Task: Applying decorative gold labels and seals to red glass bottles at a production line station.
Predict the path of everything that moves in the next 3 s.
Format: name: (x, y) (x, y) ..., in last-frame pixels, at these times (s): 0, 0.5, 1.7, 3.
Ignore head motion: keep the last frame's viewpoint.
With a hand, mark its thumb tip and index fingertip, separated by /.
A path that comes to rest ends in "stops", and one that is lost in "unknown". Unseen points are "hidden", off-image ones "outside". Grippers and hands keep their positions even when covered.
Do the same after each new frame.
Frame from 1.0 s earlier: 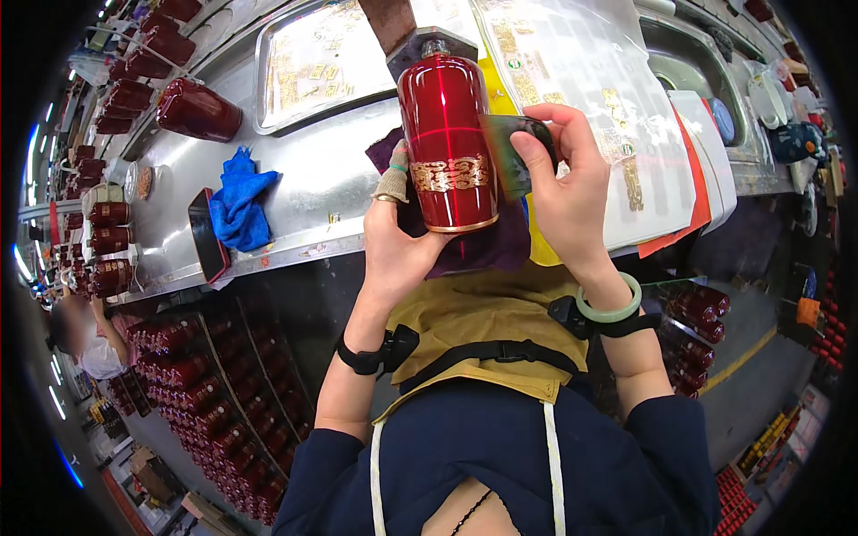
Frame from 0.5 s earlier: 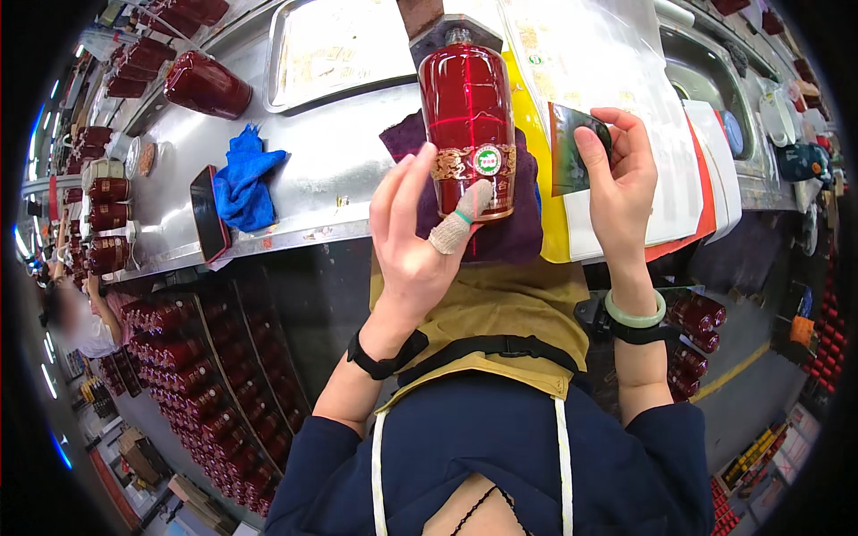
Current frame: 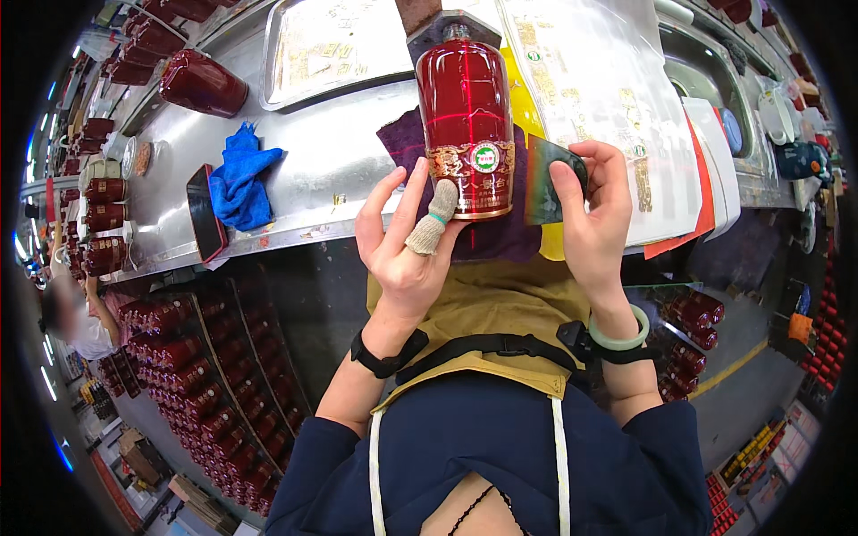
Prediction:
dark green scraper card: (550, 181) (517, 196) (580, 166) (533, 110)
left hand: (456, 216)/(448, 188) (462, 214)/(428, 164) (344, 121)/(322, 84) (460, 94)/(485, 59)
right hand: (544, 170)/(558, 153) (512, 251)/(496, 225) (560, 182)/(572, 164) (471, 124)/(503, 62)

